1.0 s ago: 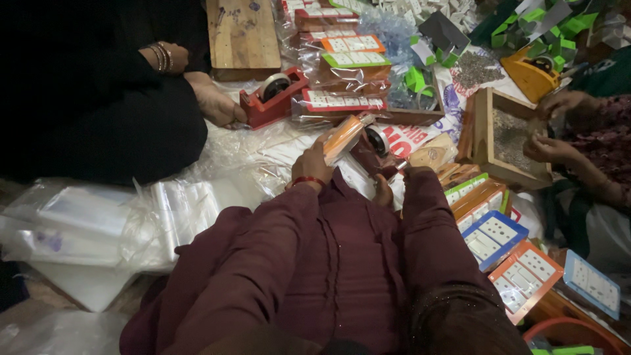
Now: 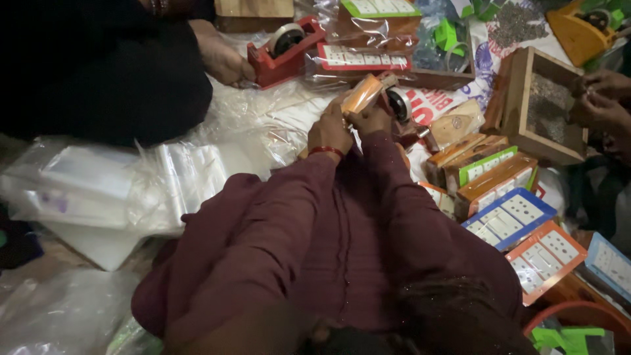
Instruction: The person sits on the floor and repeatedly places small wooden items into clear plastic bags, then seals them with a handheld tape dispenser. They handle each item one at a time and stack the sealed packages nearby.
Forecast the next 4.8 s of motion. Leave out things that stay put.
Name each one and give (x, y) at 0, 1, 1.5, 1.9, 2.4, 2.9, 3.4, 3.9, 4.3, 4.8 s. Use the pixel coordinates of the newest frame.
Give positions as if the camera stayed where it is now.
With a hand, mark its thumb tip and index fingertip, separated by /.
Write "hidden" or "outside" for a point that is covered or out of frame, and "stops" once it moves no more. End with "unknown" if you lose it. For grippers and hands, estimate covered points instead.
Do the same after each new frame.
orange wooden switch box in clear plastic bag: (362, 97) (345, 101) (348, 102) (349, 103) (350, 104) (350, 104) (344, 102) (340, 110) (339, 111) (348, 105)
left hand: (346, 125)/(343, 102) (326, 113)/(333, 84) (339, 128)/(339, 79) (342, 124)/(333, 73) (345, 125)/(325, 72) (345, 125)/(334, 75) (342, 120)/(319, 67) (332, 137)/(309, 99) (321, 132)/(316, 125) (332, 126)/(323, 118)
right hand: (347, 115)/(355, 119) (438, 103)/(443, 106) (410, 114)/(413, 118) (424, 122)/(432, 115) (403, 123)/(402, 128) (350, 105)/(363, 112) (344, 99)/(352, 114) (386, 105)/(394, 112) (400, 127)/(406, 124) (411, 128)/(425, 122)

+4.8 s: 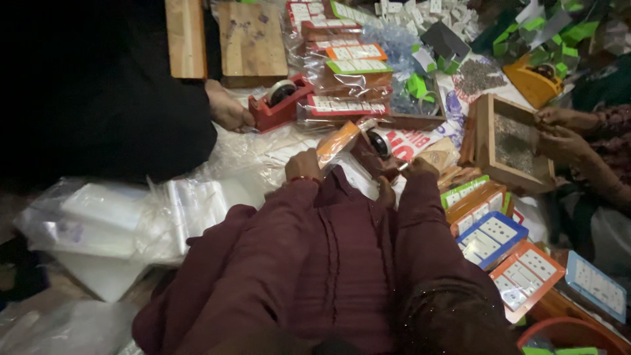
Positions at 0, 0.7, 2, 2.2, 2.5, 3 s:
orange wooden switch box in clear plastic bag: (336, 145) (334, 142) (332, 143) (329, 148) (348, 158) (343, 165)
left hand: (323, 164)/(314, 157) (329, 162)/(313, 138) (322, 186)/(310, 144) (318, 188)/(308, 147) (342, 188)/(337, 136) (331, 187)/(332, 139)
right hand: (396, 165)/(408, 160) (379, 141)/(377, 142) (317, 179)/(327, 179) (325, 183)/(338, 179) (343, 186)/(347, 164) (341, 172)/(342, 176)

